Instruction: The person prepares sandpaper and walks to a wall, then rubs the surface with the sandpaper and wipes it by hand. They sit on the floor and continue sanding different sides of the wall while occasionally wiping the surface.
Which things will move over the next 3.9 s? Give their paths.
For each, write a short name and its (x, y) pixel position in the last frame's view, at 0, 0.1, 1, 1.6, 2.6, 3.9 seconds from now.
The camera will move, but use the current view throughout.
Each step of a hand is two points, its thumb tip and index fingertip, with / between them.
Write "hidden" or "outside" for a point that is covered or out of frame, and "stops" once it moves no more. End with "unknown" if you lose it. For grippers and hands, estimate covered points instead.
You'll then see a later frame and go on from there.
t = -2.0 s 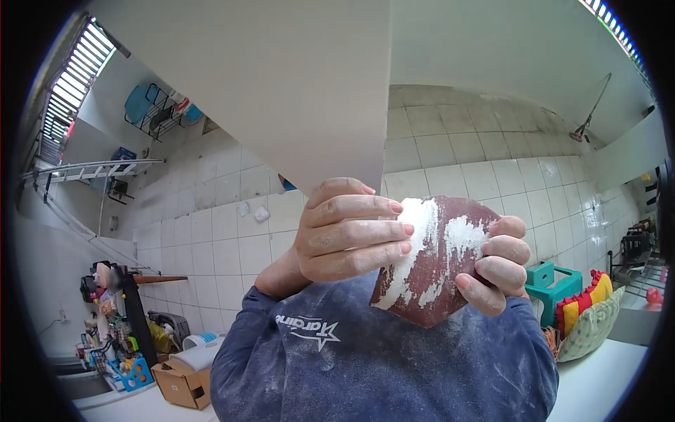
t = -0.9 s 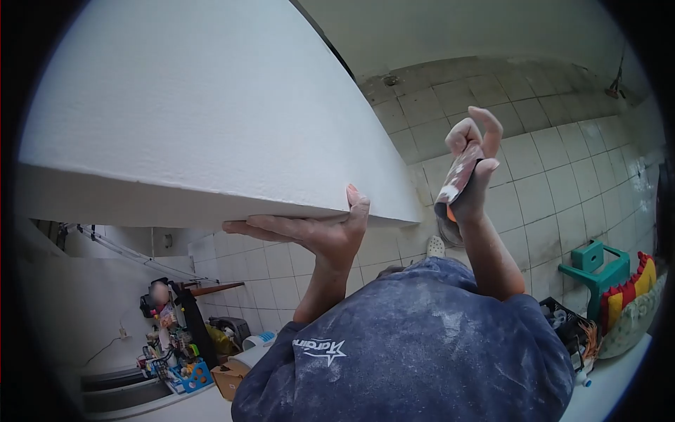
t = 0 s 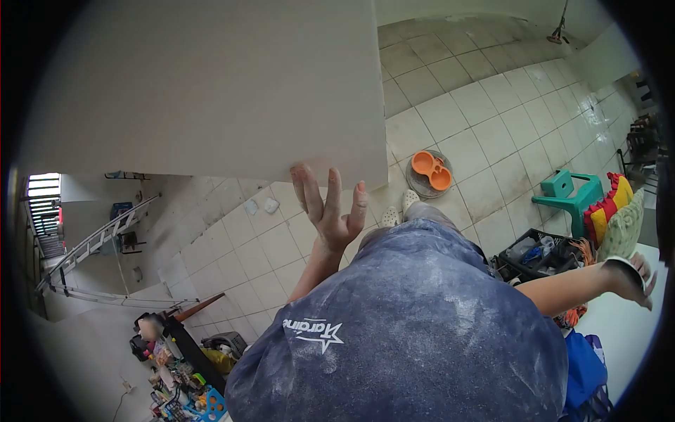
red sandpaper with blue backing: (629, 276) (627, 287) (545, 46) (473, 32) outside outside
left hand: (360, 188)/(331, 167) (341, 194)/(312, 177) (377, 151)/(306, 180) (403, 136)/(370, 182) (401, 141)/(381, 150) (396, 131)/(381, 139)

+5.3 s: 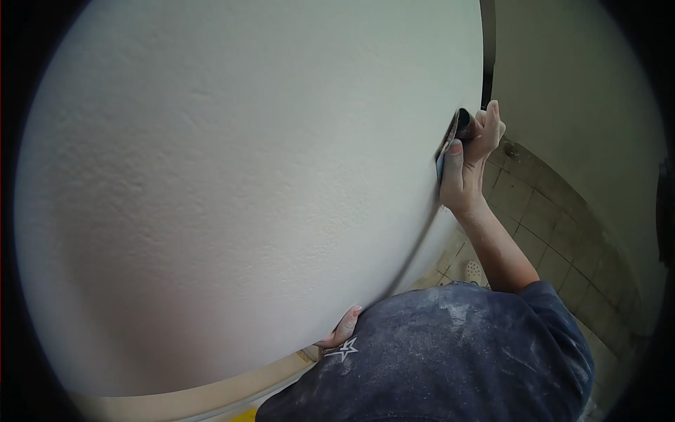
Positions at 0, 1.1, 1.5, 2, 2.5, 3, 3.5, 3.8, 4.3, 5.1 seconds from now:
red sandpaper with blue backing: (457, 132) (462, 145) (466, 158) (469, 155) (578, 172) (572, 273) (552, 312) (572, 323) (576, 350) (380, 376)
left hand: (357, 306)/(337, 294) (344, 302)/(322, 291) (345, 309)/(325, 299) (341, 305)/(320, 295) (339, 272)/(314, 261) (346, 293)/(285, 246) (352, 318)/(341, 290) (358, 348)/(348, 332) (367, 360)/(357, 343) (378, 364)/(390, 355)
right hand: (457, 146)/(495, 107) (461, 151)/(489, 115) (463, 159)/(495, 126) (467, 153)/(498, 126) (592, 158)/(598, 161) (576, 261)/(591, 255) (558, 305)/(571, 294) (580, 320)/(589, 307) (580, 351)/(586, 344) (384, 392)/(380, 371)

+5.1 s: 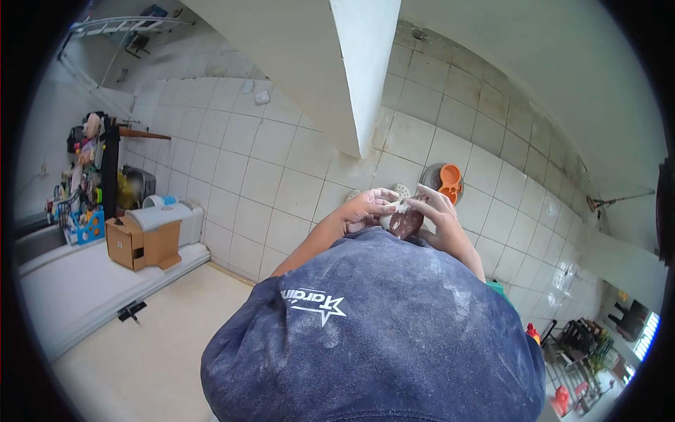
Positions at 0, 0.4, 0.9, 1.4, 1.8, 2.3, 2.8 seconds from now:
red sandpaper with blue backing: (404, 219) (367, 185) (366, 163) (391, 141) (411, 120) (401, 111) (390, 122)
left hand: (394, 206)/(397, 198) (363, 183)/(360, 168) (364, 158)/(361, 144) (393, 137)/(391, 121) (411, 115)/(415, 103) (400, 105)/(402, 94) (386, 118)/(382, 107)
right hand: (421, 234)/(407, 205) (465, 230)/(484, 200) (527, 169)/(534, 155) (544, 182)/(549, 179) (532, 217)/(539, 216) (519, 171)/(527, 169) (507, 147)/(513, 144)

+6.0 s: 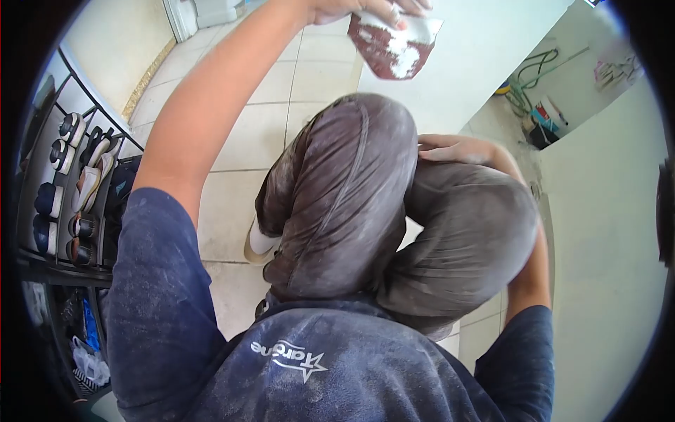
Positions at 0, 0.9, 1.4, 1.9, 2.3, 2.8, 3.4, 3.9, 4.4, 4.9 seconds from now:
red sandpaper with blue backing: (394, 44) outside outside (505, 141) (446, 79) (430, 2) outside outside outside outside

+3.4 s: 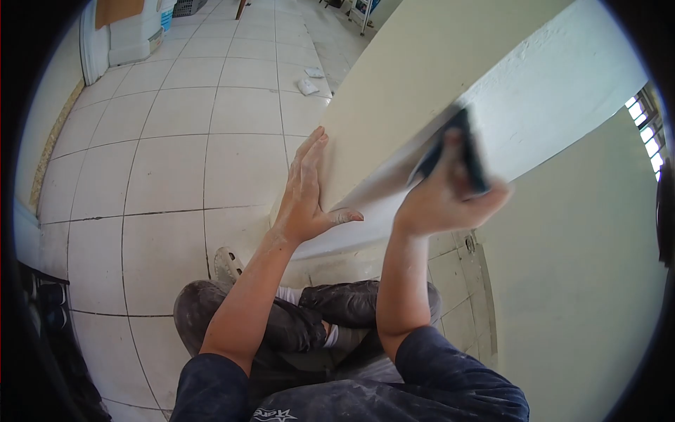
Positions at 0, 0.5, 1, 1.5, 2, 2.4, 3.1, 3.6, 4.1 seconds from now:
red sandpaper with blue backing: (454, 150) (508, 114) (513, 96) (522, 97) (542, 92) (563, 87) (445, 153) (491, 118) (540, 122)
right hand: (449, 139)/(474, 169) (486, 105)/(503, 140) (491, 84)/(507, 116) (494, 78)/(510, 137) (524, 77)/(526, 125) (549, 74)/(543, 128) (466, 148)/(473, 170) (486, 137)/(497, 157) (531, 118)/(530, 162)

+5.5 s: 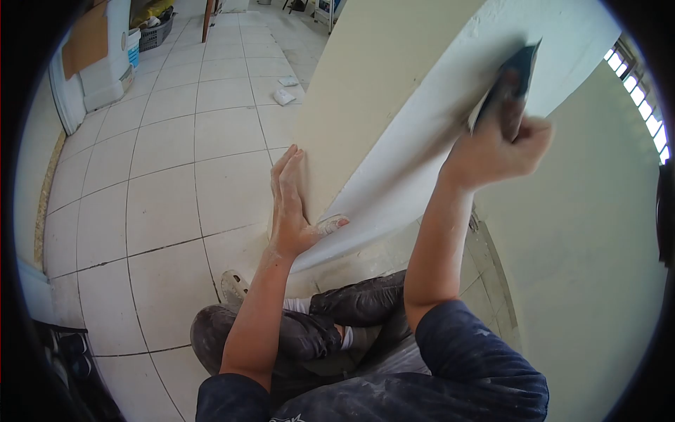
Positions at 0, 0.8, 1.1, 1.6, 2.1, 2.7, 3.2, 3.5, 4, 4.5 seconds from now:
red sandpaper with blue backing: (510, 90) (497, 99) (449, 136) (493, 194) (512, 215) (512, 213) (507, 209) (500, 202) (447, 184) (461, 150)
left hand: (352, 224)/(299, 152) (351, 220)/(300, 153) (350, 219)/(300, 153) (346, 220)/(299, 157) (391, 209)/(395, 162) (403, 184)/(422, 135) (414, 168)/(431, 125) (384, 193)/(385, 151) (332, 239)/(288, 198) (337, 240)/(291, 194)
right hand: (498, 86)/(500, 137) (487, 96)/(493, 146) (458, 123)/(466, 170) (490, 182)/(495, 206) (514, 209)/(515, 210) (515, 207)/(511, 206) (509, 203)/(504, 202) (502, 197)/(496, 195) (448, 170)/(473, 183) (468, 133)/(476, 164)

